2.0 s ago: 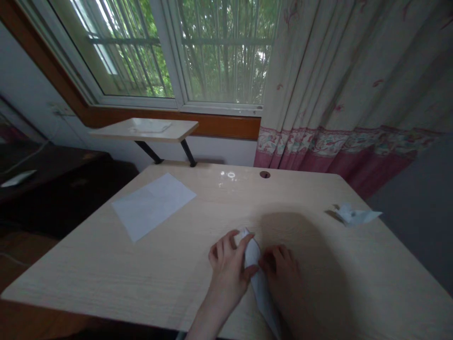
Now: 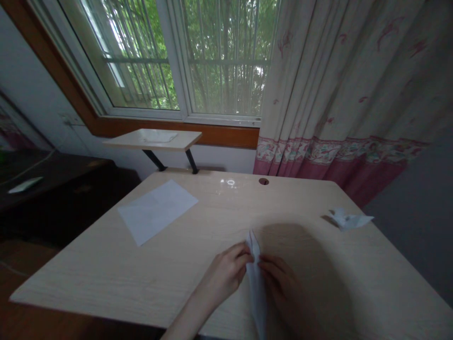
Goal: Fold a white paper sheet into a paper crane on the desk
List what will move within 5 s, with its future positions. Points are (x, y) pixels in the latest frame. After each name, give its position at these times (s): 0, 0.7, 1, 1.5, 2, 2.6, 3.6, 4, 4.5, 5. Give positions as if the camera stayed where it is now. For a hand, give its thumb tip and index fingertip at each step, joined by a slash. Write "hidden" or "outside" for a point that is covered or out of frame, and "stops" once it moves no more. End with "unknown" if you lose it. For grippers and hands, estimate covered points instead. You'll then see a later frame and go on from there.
white folded paper crane: (256, 274) (251, 280) (250, 279) (251, 277) (249, 258) (249, 256) (248, 252) (247, 254) (247, 257) (246, 258)
left hand: (244, 265)/(258, 264) (237, 285)/(253, 271) (239, 280)/(251, 282) (239, 277)/(249, 277) (243, 273)/(245, 275) (241, 271)/(245, 272) (239, 265)/(241, 261) (240, 264)/(241, 258) (240, 257)/(240, 257) (237, 253)/(238, 251)
right hand: (268, 273)/(257, 267) (263, 282)/(250, 270) (262, 290)/(249, 270) (264, 281)/(253, 281) (262, 273)/(253, 271) (262, 266)/(256, 272) (258, 263)/(255, 266) (258, 265)/(256, 265) (259, 262)/(256, 265) (260, 259)/(258, 263)

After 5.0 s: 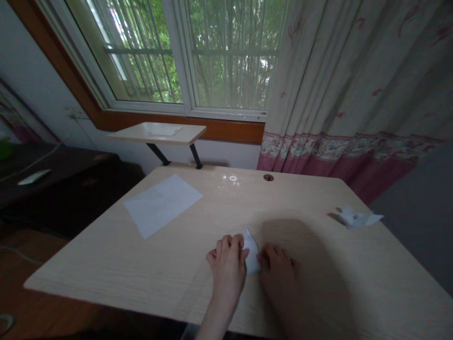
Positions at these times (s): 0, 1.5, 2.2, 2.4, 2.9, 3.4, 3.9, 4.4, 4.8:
white folded paper crane: (251, 253) (263, 242) (266, 242) (266, 243) (262, 243) (263, 246) (265, 245) (269, 247) (270, 249)
left hand: (242, 248)/(242, 246) (258, 251)/(254, 241) (261, 257)/(261, 253) (259, 257)/(260, 254) (255, 254)/(257, 249) (257, 253)/(259, 254) (260, 255)/(261, 254) (264, 259)/(268, 256) (262, 259)/(262, 255)
right hand: (265, 254)/(262, 258) (270, 252)/(268, 243) (273, 251)/(271, 255) (273, 251)/(272, 257) (264, 258)/(264, 254) (260, 264)/(260, 258) (269, 263)/(264, 259) (270, 262)/(268, 250) (270, 258)/(266, 257)

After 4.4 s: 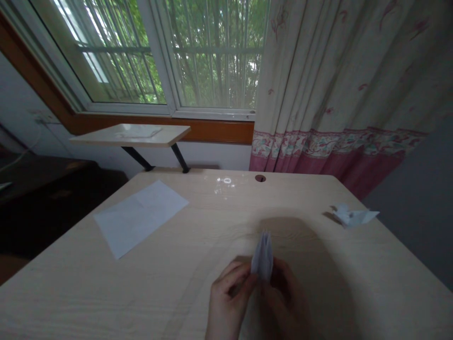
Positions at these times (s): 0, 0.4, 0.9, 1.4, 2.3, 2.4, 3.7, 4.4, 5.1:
white folded paper crane: (262, 259) (263, 261) (267, 263) (276, 270) (272, 279) (272, 281) (265, 270) (266, 262) (261, 263)
left hand: (256, 275)/(260, 270) (254, 274)/(254, 269) (254, 273)/(255, 263) (253, 278)/(255, 286) (265, 286)/(261, 295) (263, 287)/(259, 300) (259, 265)/(262, 265) (262, 269)/(267, 275) (258, 265)/(264, 275)
right hand: (263, 277)/(261, 262) (263, 273)/(259, 271) (267, 275)/(263, 269) (268, 275)/(270, 264) (275, 271)/(278, 275) (276, 271)/(279, 276) (280, 257)/(276, 259) (271, 259)/(269, 259) (266, 261)/(263, 252)

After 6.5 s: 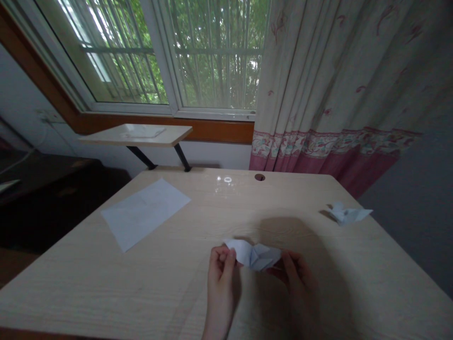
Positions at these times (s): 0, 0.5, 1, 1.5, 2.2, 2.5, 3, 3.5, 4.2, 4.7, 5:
white folded paper crane: (253, 255) (255, 251) (259, 256) (258, 260) (259, 255) (260, 254) (261, 252) (270, 267) (269, 269) (271, 271) (262, 264)
left hand: (234, 249)/(231, 256) (232, 249)/(229, 250) (237, 254)/(232, 261) (246, 252)/(244, 249) (248, 255)/(246, 251) (241, 253)/(243, 248) (250, 260)/(242, 252) (242, 243)/(248, 245) (261, 245)/(260, 239) (256, 241)/(261, 239) (256, 242)/(261, 243)
right hand: (283, 252)/(280, 256) (294, 255)/(293, 257) (278, 255)/(277, 248) (275, 252)/(271, 255) (277, 255)/(279, 243) (284, 252)/(283, 242) (277, 254)/(281, 249) (281, 252)/(278, 253) (277, 253)/(272, 255) (279, 254)/(275, 256) (275, 255)/(272, 255)

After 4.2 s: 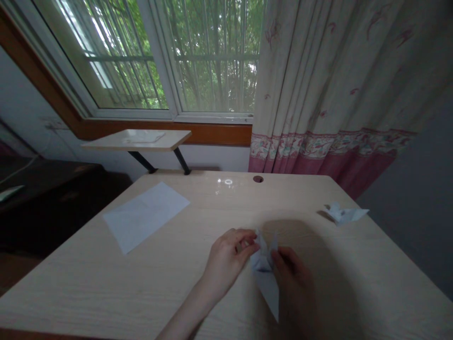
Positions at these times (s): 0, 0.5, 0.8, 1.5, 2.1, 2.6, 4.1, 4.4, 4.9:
white folded paper crane: (265, 269) (267, 270) (260, 264) (259, 252) (254, 263) (258, 263) (256, 267) stops
left hand: (258, 245)/(257, 239) (253, 241)/(258, 240) (252, 242)/(257, 244) (251, 247)/(259, 245) (248, 247)/(254, 240) (250, 252)/(250, 240) (249, 262)/(251, 257) (247, 256)/(248, 261) (246, 259)/(252, 256)
right hand: (274, 253)/(269, 255) (275, 254)/(272, 257) (272, 255)/(269, 256) (286, 269)/(279, 258) (263, 259)/(262, 263) (263, 261)/(260, 258) (266, 261)/(264, 263) stops

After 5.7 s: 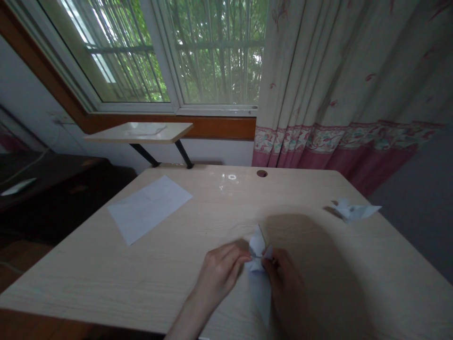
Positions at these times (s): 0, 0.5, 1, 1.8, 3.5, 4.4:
white folded paper crane: (258, 263) (260, 266) (277, 251) (290, 228) (350, 227) (349, 227)
left hand: (247, 256)/(250, 262) (250, 259)/(248, 266) (260, 235)/(261, 223) (276, 240)/(271, 241) (322, 222)/(324, 231) (313, 216)/(317, 226)
right hand: (266, 259)/(266, 263) (268, 260)/(270, 271) (293, 242)/(291, 247) (323, 220)/(323, 216) (376, 223)/(381, 226) (383, 221)/(387, 221)

